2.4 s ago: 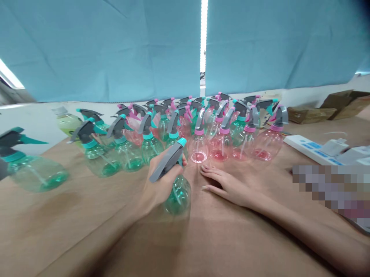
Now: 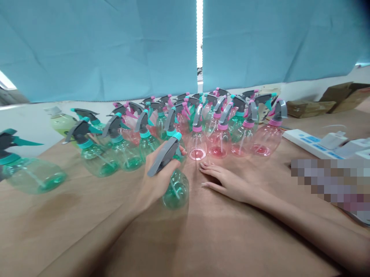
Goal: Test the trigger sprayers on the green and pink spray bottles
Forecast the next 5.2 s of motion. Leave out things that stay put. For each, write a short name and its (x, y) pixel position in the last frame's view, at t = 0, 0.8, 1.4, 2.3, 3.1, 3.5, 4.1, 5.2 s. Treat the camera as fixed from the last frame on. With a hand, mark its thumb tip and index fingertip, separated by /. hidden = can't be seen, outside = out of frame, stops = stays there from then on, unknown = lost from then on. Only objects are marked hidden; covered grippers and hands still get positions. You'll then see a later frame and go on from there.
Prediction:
left hand: (177, 161)/(183, 155) (176, 162)/(180, 158) (176, 159)/(180, 141) (176, 159)/(184, 142) (175, 160)/(179, 154) (175, 160)/(179, 158) (178, 158)/(184, 148) (182, 179)/(172, 162)

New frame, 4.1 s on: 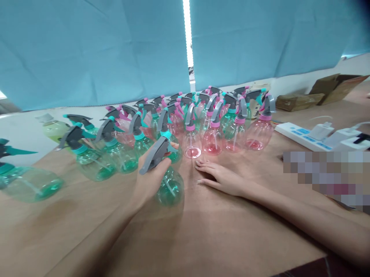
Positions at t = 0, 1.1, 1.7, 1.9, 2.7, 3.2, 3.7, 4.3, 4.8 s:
green spray bottle with gray head: (168, 180) (164, 179) (123, 195) (86, 211) (51, 197) (64, 184) (62, 183) (63, 173) (63, 173)
green spray bottle with gray head: (92, 160) (92, 160) (92, 160) (92, 160) (92, 160) (92, 160) (91, 168) (97, 164) (89, 180)
left hand: (171, 158)/(176, 148) (176, 178)/(167, 163) (132, 196)/(119, 181) (93, 210)/(79, 199) (49, 199)/(31, 193) (61, 185)/(38, 179) (59, 185)/(35, 178) (64, 180)/(38, 174) (39, 198)/(13, 185)
right hand: (199, 184)/(192, 169) (198, 182)/(193, 170) (202, 183)/(197, 172) (202, 183)/(198, 173) (192, 203)/(186, 197) (90, 217)/(84, 210) (71, 184)/(82, 161) (80, 177)/(85, 165) (67, 199)/(75, 180)

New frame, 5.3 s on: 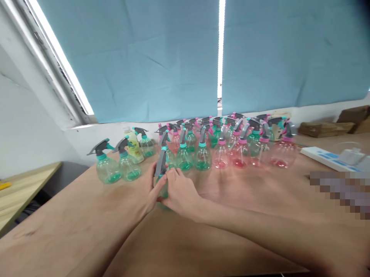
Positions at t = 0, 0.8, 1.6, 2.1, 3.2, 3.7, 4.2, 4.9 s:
green spray bottle with gray head: (164, 183) (218, 184) (216, 181) stops
left hand: (164, 173)/(164, 163) (230, 162)/(221, 151) unknown
right hand: (158, 198)/(162, 180) (216, 198)/(214, 170) (226, 184)/(217, 172) (226, 181)/(220, 175) stops

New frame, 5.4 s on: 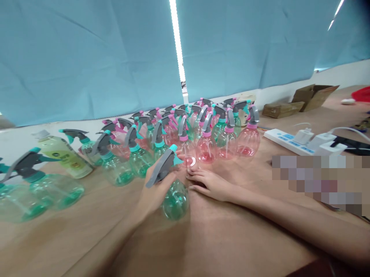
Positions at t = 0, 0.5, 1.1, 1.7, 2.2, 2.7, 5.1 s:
green spray bottle with gray head: (174, 194) (174, 194) (174, 194) (174, 194) (174, 194) (175, 194) (180, 206)
left hand: (179, 171)/(181, 158) (178, 171)/(182, 160) (179, 171)/(183, 156) (178, 170)/(181, 160) (178, 170)/(182, 155) (176, 171)/(182, 166) (187, 189)/(194, 165)

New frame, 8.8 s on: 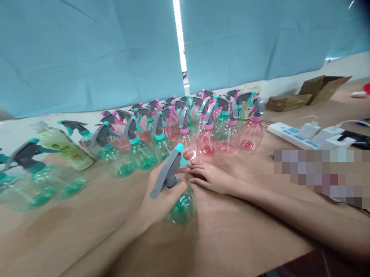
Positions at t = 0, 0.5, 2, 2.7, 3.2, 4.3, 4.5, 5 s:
left hand: (185, 181)/(189, 163) (187, 181)/(189, 165) (181, 180)/(184, 174) (185, 182)/(183, 177) (183, 180)/(179, 180) (184, 179)/(181, 173) stops

